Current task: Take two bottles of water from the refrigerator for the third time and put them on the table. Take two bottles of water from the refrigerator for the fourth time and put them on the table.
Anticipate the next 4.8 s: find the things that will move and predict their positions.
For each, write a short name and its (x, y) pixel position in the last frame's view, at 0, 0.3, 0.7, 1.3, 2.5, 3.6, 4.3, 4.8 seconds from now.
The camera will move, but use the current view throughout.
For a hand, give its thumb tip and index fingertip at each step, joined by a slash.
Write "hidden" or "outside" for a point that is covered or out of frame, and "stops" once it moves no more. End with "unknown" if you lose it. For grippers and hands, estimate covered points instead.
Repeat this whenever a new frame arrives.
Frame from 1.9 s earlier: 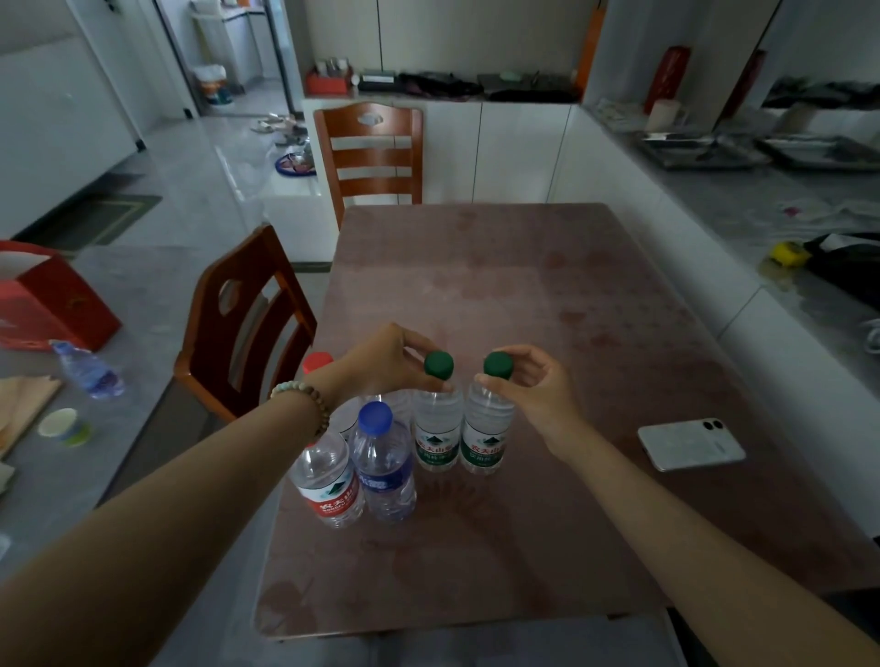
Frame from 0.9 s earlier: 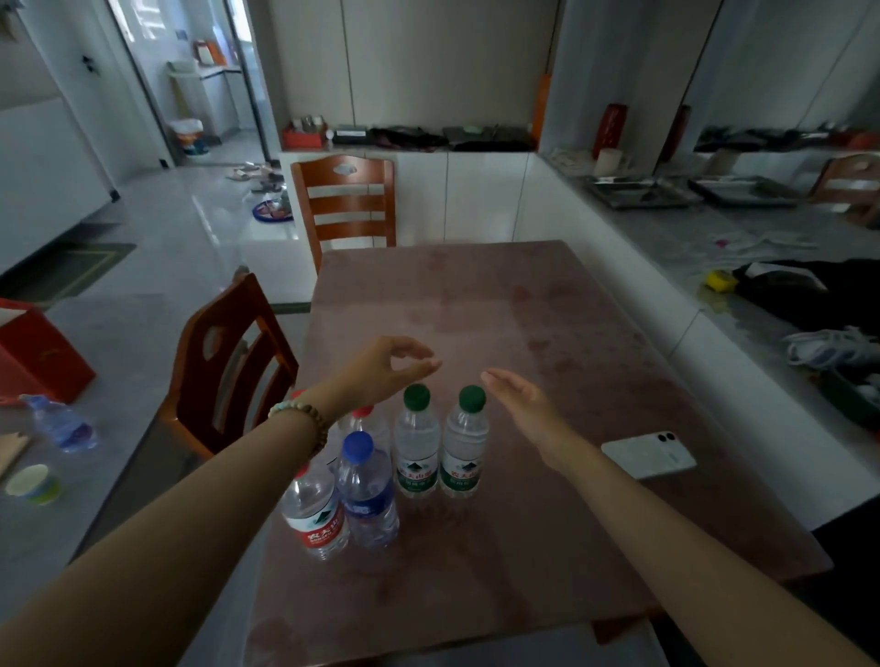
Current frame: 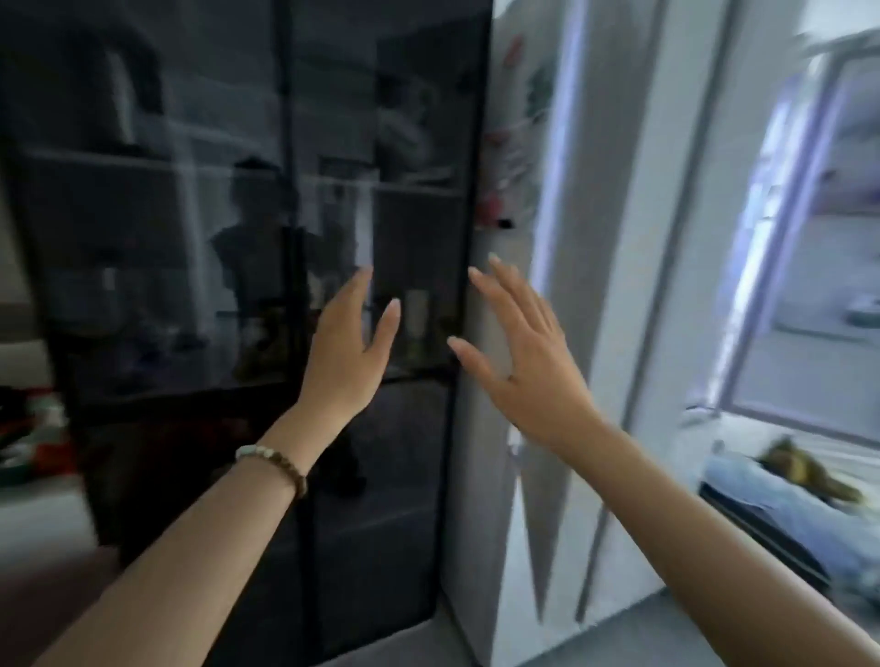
green-capped water bottle: hidden outside outside outside outside (850, 267) outside outside
green-capped water bottle: hidden outside outside outside outside (841, 265) outside outside
left hand: (400, 298)/(372, 257) (749, 217)/(719, 144) outside/(866, 206) (819, 276)/(800, 247) outside (812, 229)/(804, 234) outside outside
right hand: (452, 337)/(471, 263) (840, 260)/(876, 168) outside outside outside (840, 223)/(818, 234) outside outside

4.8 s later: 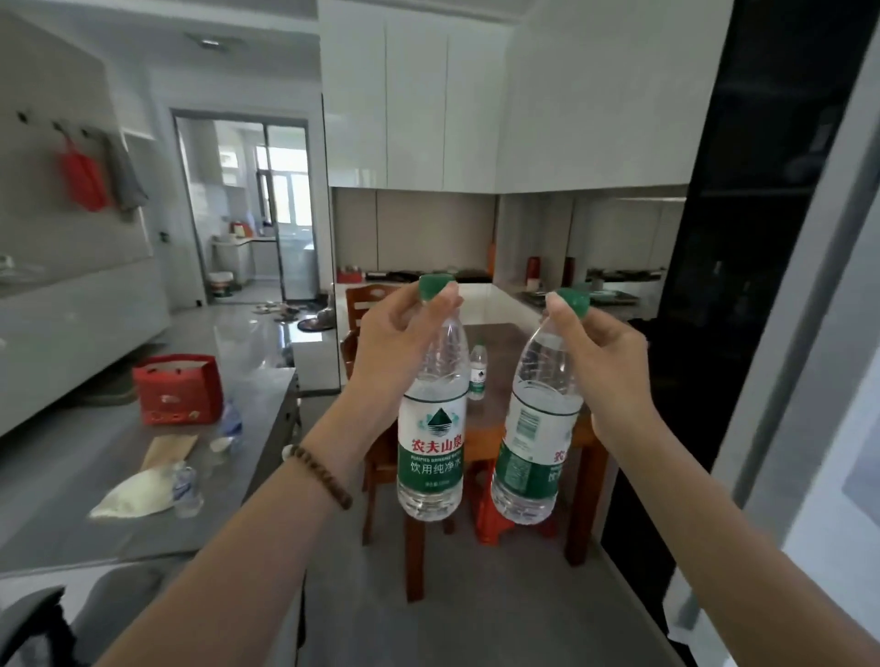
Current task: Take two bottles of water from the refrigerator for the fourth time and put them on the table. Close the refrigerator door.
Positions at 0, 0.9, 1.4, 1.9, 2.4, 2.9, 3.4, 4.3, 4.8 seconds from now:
green-capped water bottle: (433, 404) (463, 316) (475, 327) (474, 341) (473, 343) (472, 342) (474, 341) (463, 325) hidden
green-capped water bottle: (540, 411) (495, 333) (491, 350) (489, 361) (484, 361) (483, 361) (484, 362) (478, 322) hidden
left hand: (457, 287)/(458, 283) (475, 317)/(472, 312) (478, 336)/(474, 330) (473, 350)/(469, 343) (471, 353)/(468, 347) (470, 354)/(466, 347) (470, 353)/(466, 347) (572, 292)/(577, 278) (716, 265)/(752, 237)
right hand: (547, 296)/(539, 306) (494, 316)/(501, 320) (486, 339)/(491, 340) (481, 349)/(488, 351) (476, 346)/(484, 351) (476, 347)/(483, 351) (479, 347)/(482, 351) (602, 288)/(634, 269) (708, 246)/(759, 179)

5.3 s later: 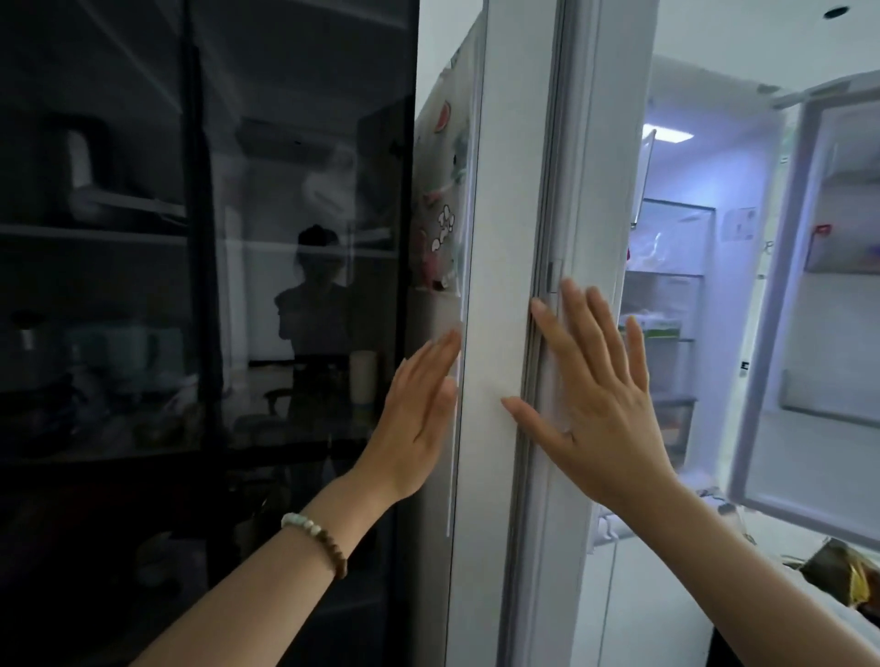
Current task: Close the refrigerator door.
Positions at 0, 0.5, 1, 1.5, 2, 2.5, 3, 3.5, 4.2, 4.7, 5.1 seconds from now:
white left refrigerator door: (529, 323) (671, 331) (639, 311) (605, 300) (586, 294) (580, 297) (572, 299) stops
white right refrigerator door: (818, 309) (818, 309) (818, 309) (818, 309) (818, 309) (818, 309) (818, 309) (818, 309) outside outside outside
left hand: (452, 373)/(456, 327) (670, 373)/(665, 325) (651, 330)/(640, 297) (630, 324)/(620, 295) (604, 319)/(597, 293) (600, 320)/(592, 294) (716, 374)/(675, 345) outside outside outside outside
right hand: (507, 389)/(539, 298) (706, 374)/(766, 306) (703, 337)/(741, 300) (664, 319)/(678, 298) (633, 319)/(641, 295) (625, 320)/(630, 296) (766, 352)/(756, 322) outside outside outside outside

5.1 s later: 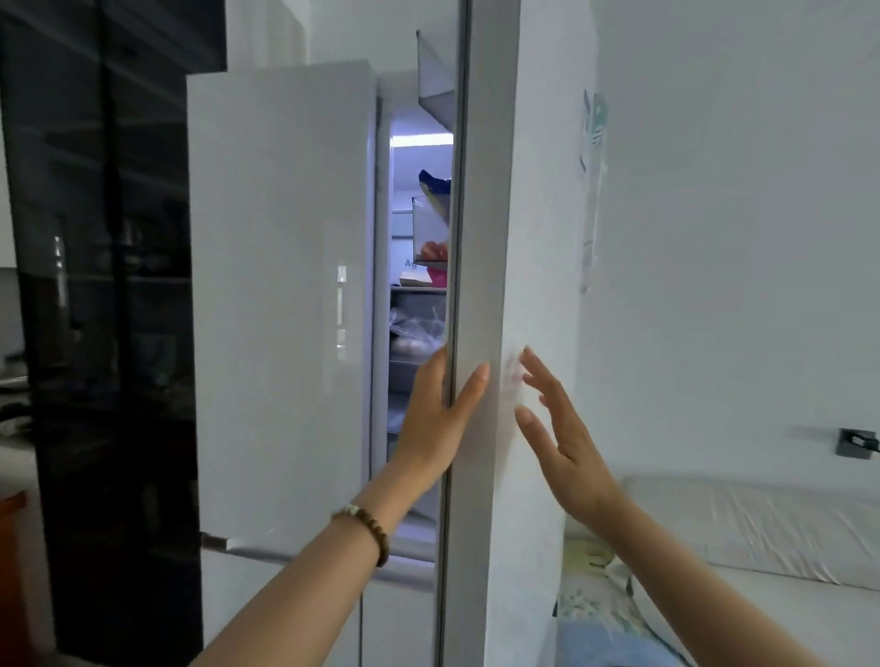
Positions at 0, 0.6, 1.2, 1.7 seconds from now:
white right refrigerator door: (512, 330) (496, 329) (524, 319) (534, 324)
left hand: (494, 365)/(480, 338) (368, 351)/(351, 328) (382, 350)/(376, 323) (388, 351)/(382, 326)
right hand: (519, 404)/(525, 348) (392, 377)/(399, 339) (400, 356)/(401, 332) (406, 357)/(406, 334)

